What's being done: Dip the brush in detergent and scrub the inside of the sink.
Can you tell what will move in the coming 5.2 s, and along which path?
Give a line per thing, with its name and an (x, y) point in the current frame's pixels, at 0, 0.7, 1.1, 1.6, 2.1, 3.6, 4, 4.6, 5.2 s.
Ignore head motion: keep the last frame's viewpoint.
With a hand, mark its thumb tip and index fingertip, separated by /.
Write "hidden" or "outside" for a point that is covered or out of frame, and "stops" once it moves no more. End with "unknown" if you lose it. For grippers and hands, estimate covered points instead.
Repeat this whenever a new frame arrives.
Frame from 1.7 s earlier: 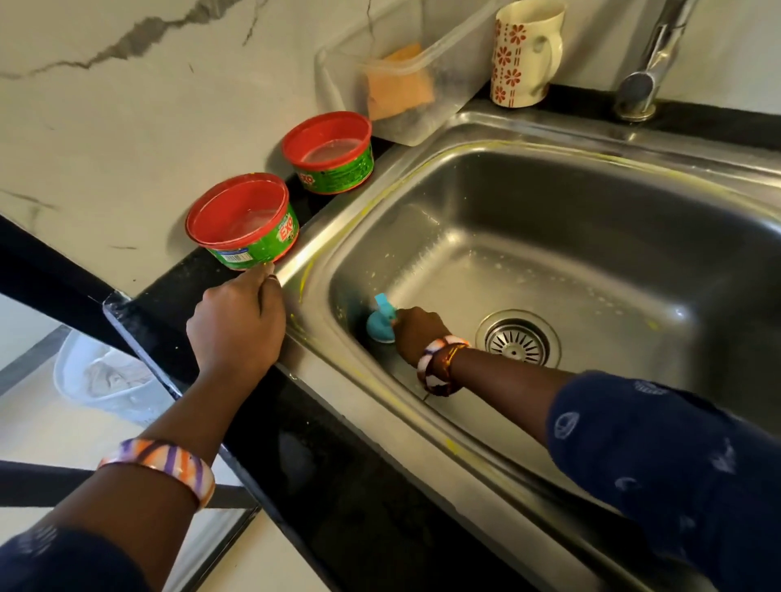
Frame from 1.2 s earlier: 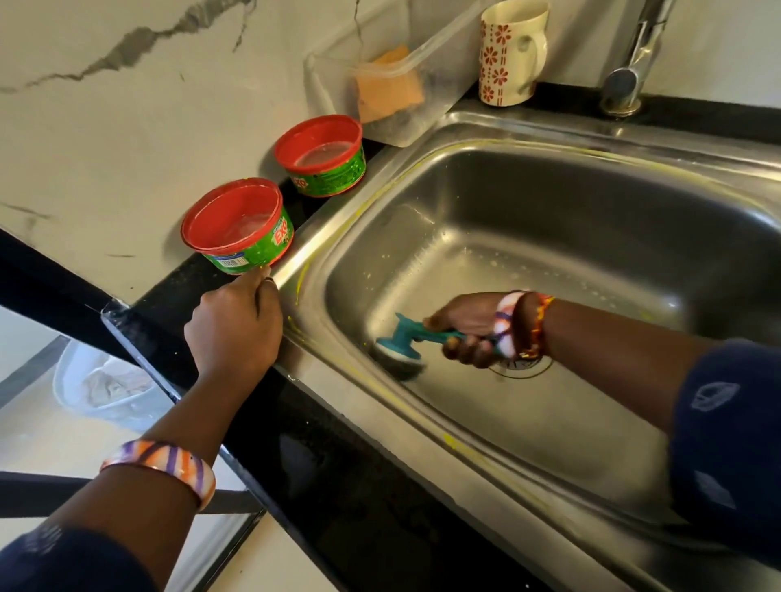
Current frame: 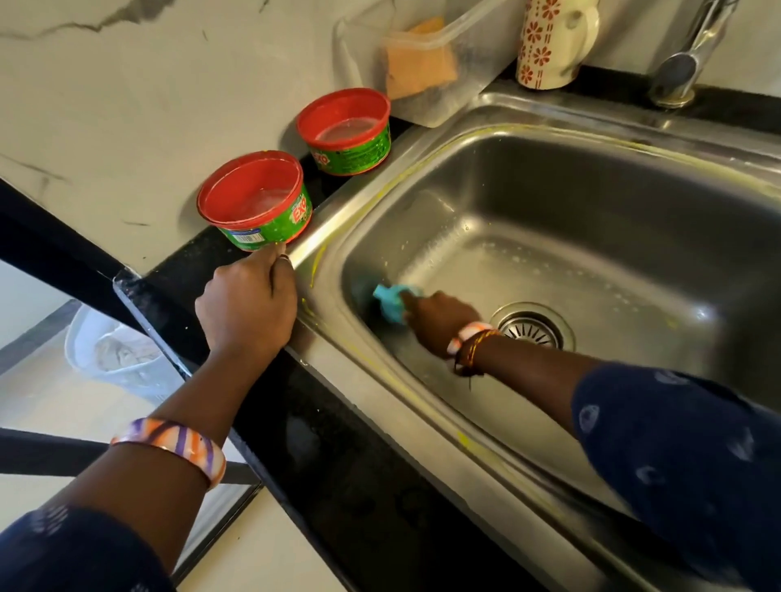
teal dish scrubbing brush: (398, 300) (410, 342) (496, 220) (491, 194) (405, 312) (444, 266) (430, 278) (449, 324) (470, 309)
left hand: (277, 251)/(282, 255) (279, 248)/(283, 240) (275, 247)/(283, 238) (277, 249)/(284, 237) (277, 250)/(280, 254) (279, 254)/(281, 238) (280, 252)/(280, 238) (283, 251)/(281, 251) (278, 246)/(280, 251)
right hand: (412, 302)/(409, 284) (421, 344)/(408, 330) (498, 233)/(495, 211) (498, 236)/(496, 196) (415, 307)/(411, 320) (460, 268)/(459, 252) (430, 286)/(428, 294) (459, 317)/(443, 327) (486, 302)/(475, 296)

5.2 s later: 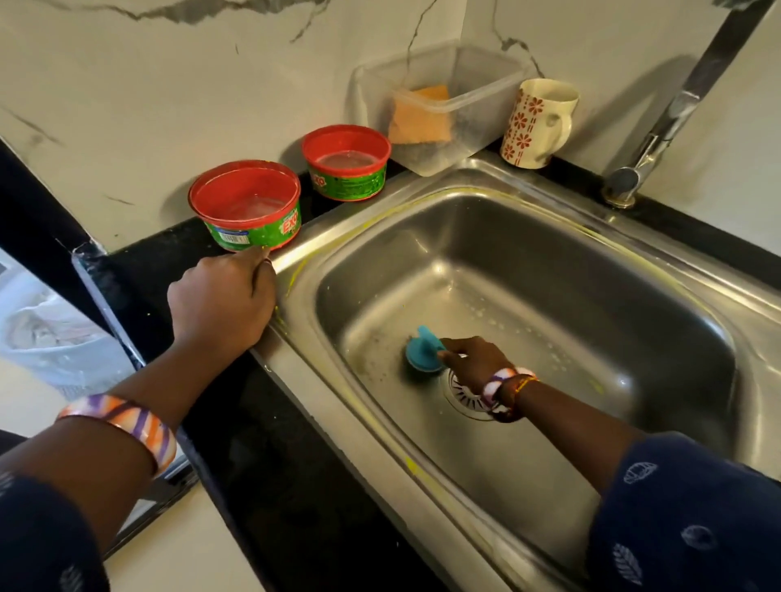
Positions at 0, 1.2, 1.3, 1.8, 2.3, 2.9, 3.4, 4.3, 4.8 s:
teal dish scrubbing brush: (430, 345) (492, 371) (471, 364) (596, 354) (605, 367) (355, 344) (575, 428) (467, 369) (398, 123)
left hand: (264, 252)/(262, 257) (341, 321)/(356, 324) (355, 324)/(376, 316) (399, 348)/(389, 331) (367, 306)/(384, 275) (358, 302)/(368, 269) (386, 391)/(360, 371) (393, 366)/(386, 352) (353, 209)/(331, 160)
right hand: (446, 341)/(436, 334) (490, 365)/(494, 367) (478, 367)/(482, 366) (566, 366)/(568, 365) (601, 375)/(619, 389) (367, 344)/(368, 348) (566, 409)/(579, 400) (472, 370)/(479, 365) (409, 136)/(387, 116)

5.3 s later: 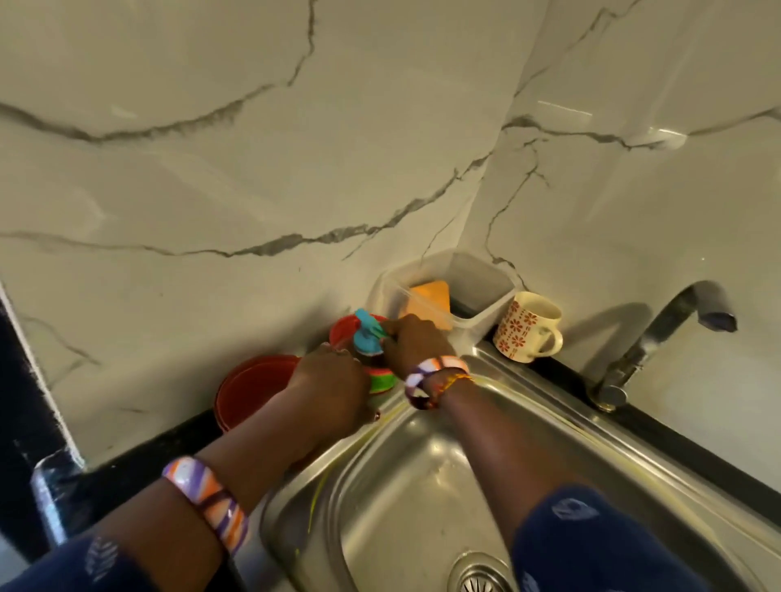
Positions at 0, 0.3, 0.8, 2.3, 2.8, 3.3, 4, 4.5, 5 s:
teal dish scrubbing brush: (372, 331) (428, 322) (425, 556) (413, 557) (412, 581) outside (359, 560) outside (434, 579)
left hand: (386, 392)/(368, 366) (376, 393)/(360, 373) (389, 536)/(372, 491) (372, 569)/(369, 528) (376, 578)/(374, 540) (375, 577)/(377, 552) outside/(392, 571) outside (370, 586)/(381, 537)
right hand: (386, 333)/(384, 323) (453, 342)/(445, 357) (459, 576)/(428, 565) (431, 563)/outside unknown

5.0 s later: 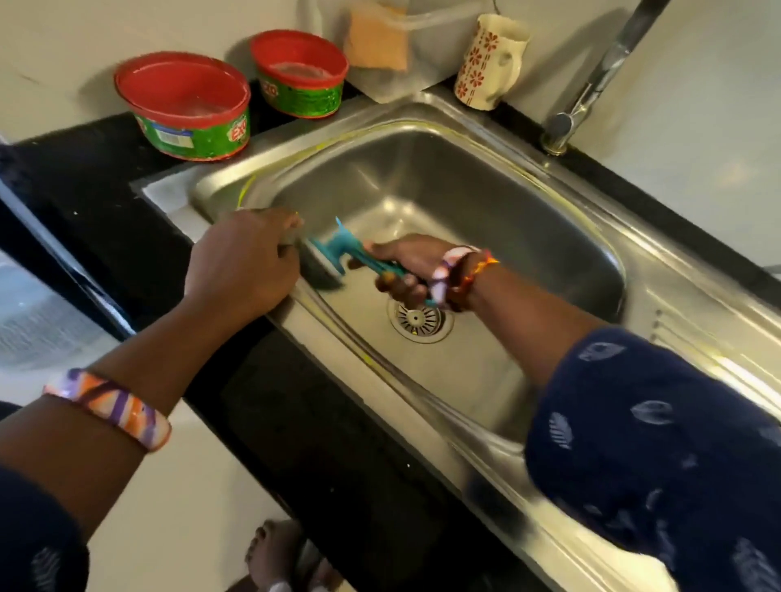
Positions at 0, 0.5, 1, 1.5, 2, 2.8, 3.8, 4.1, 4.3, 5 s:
teal dish scrubbing brush: (350, 248) (385, 323) (475, 376) (313, 242) (499, 401) (564, 301) (518, 346) (515, 368) (569, 321) (528, 371)
left hand: (286, 235)/(300, 210) (303, 231)/(309, 243) (299, 224)/(308, 240) (296, 232)/(295, 236) (422, 346)/(418, 355) (426, 388)/(422, 384) (428, 385)/(424, 387) (428, 387)/(423, 388) (429, 388)/(421, 391) (435, 390)/(417, 388)
right hand: (364, 252)/(360, 275) (383, 305)/(395, 323) (474, 360)/(501, 372) (316, 251)/(320, 270) (505, 394)/(533, 401) (573, 303)/(597, 300) (553, 360)/(532, 355) (548, 358)/(529, 359) (580, 298)/(584, 298) (523, 351)/(531, 351)

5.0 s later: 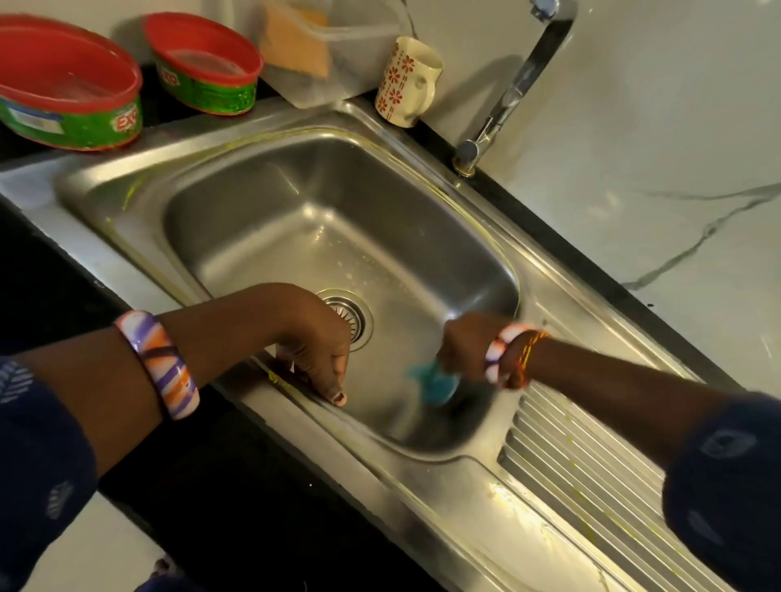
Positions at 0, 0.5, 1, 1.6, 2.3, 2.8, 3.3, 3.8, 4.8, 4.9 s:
teal dish scrubbing brush: (434, 378) (439, 372) (424, 390) (375, 411) (348, 311) (335, 315) (249, 280) (316, 317) (244, 242) (296, 227)
left hand: (344, 402)/(329, 400) (344, 400)/(324, 400) (347, 402)/(323, 400) (341, 389)/(329, 389) (209, 220)/(205, 199) (142, 202)/(147, 180) (140, 196)/(145, 183) (141, 202)/(151, 197) (149, 201)/(150, 179) (145, 204)/(147, 184)
right hand: (430, 360)/(438, 358) (433, 363)/(439, 358) (438, 367)/(446, 371) (384, 392)/(390, 388) (351, 305)/(351, 300) (342, 319)/(343, 313) (272, 290)/(260, 265) (331, 324)/(315, 313) (256, 243)/(253, 233) (295, 231)/(301, 225)

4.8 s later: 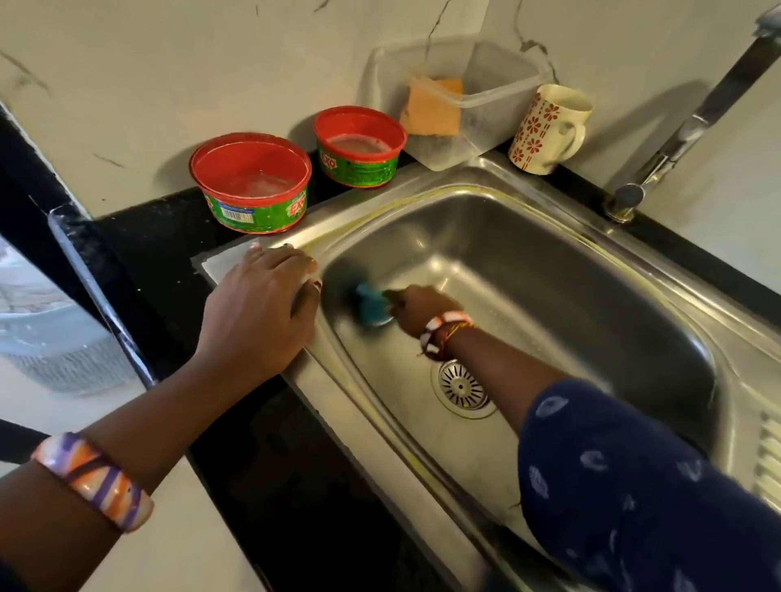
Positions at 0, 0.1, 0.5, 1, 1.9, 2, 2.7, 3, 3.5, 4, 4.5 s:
teal dish scrubbing brush: (377, 302) (425, 284) (428, 321) (437, 401) (638, 495) (652, 469) (497, 195) (393, 54) (354, 127) (333, 111) (353, 93)
left hand: (311, 279)/(312, 257) (307, 281)/(309, 261) (307, 280)/(308, 268) (308, 273)/(304, 270) (424, 331)/(424, 329) (455, 345)/(456, 341) (398, 140)/(415, 120) (320, 139)/(318, 130) (334, 158)/(324, 154) (325, 160)/(327, 158) (333, 159)/(338, 148)
right hand: (389, 303)/(385, 291) (425, 289)/(429, 281) unknown

